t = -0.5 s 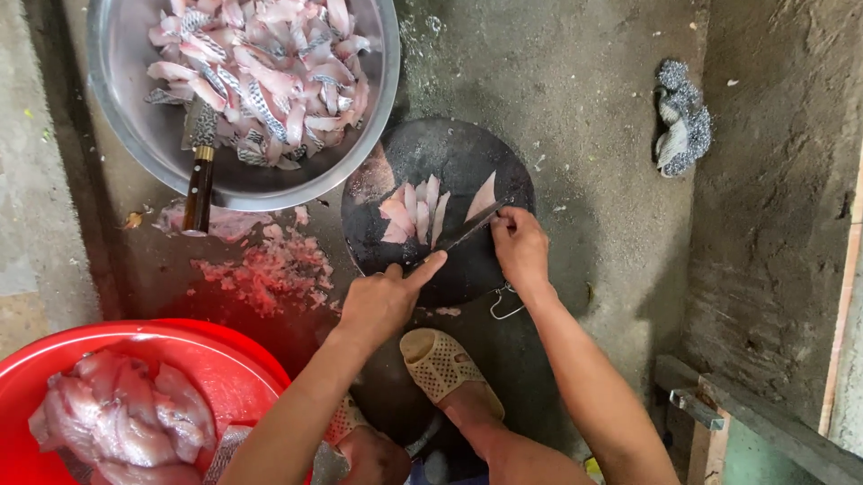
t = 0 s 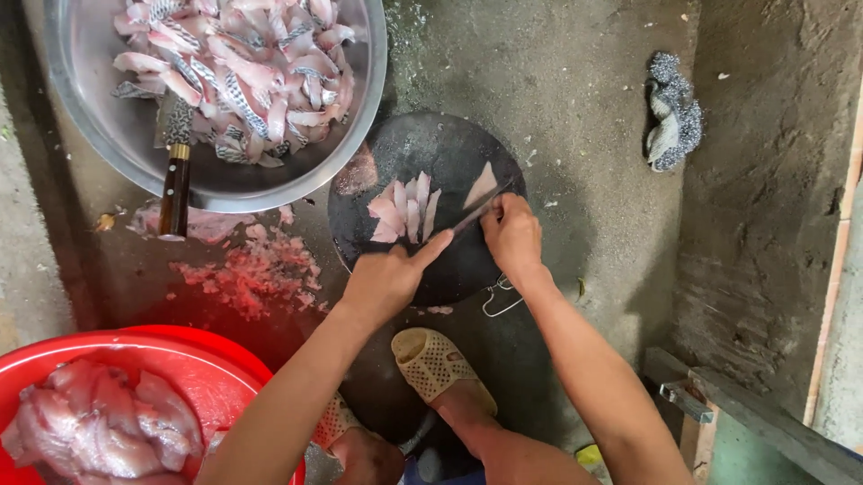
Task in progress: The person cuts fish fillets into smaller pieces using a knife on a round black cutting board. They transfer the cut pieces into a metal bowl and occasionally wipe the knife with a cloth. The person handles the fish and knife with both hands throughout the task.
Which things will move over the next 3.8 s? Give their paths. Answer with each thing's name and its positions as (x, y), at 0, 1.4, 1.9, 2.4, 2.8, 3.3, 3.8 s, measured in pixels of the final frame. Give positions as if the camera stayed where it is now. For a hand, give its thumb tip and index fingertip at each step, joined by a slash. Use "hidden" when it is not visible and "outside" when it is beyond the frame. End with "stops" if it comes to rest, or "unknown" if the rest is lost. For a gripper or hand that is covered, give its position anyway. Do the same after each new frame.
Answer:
dark-bladed kitchen knife: (467, 220) (466, 234) (461, 235) (474, 215) (468, 234) (332, 274) (336, 279)
bunch of sliced fish strips: (403, 210) (403, 210) (403, 210) (403, 210) (403, 210) (394, 215) (391, 225)
left hand: (411, 262)/(450, 233) (430, 310)/(449, 255) (422, 292)/(447, 249) (443, 270)/(462, 227) (438, 275)/(455, 226) (303, 362)/(309, 314) (353, 327)/(339, 287)
right hand: (490, 213)/(494, 209) (515, 189)/(516, 187) (501, 197)/(508, 189) (487, 206)/(491, 207) (487, 217)/(497, 205) (413, 191)/(411, 187) (394, 198)/(406, 199)

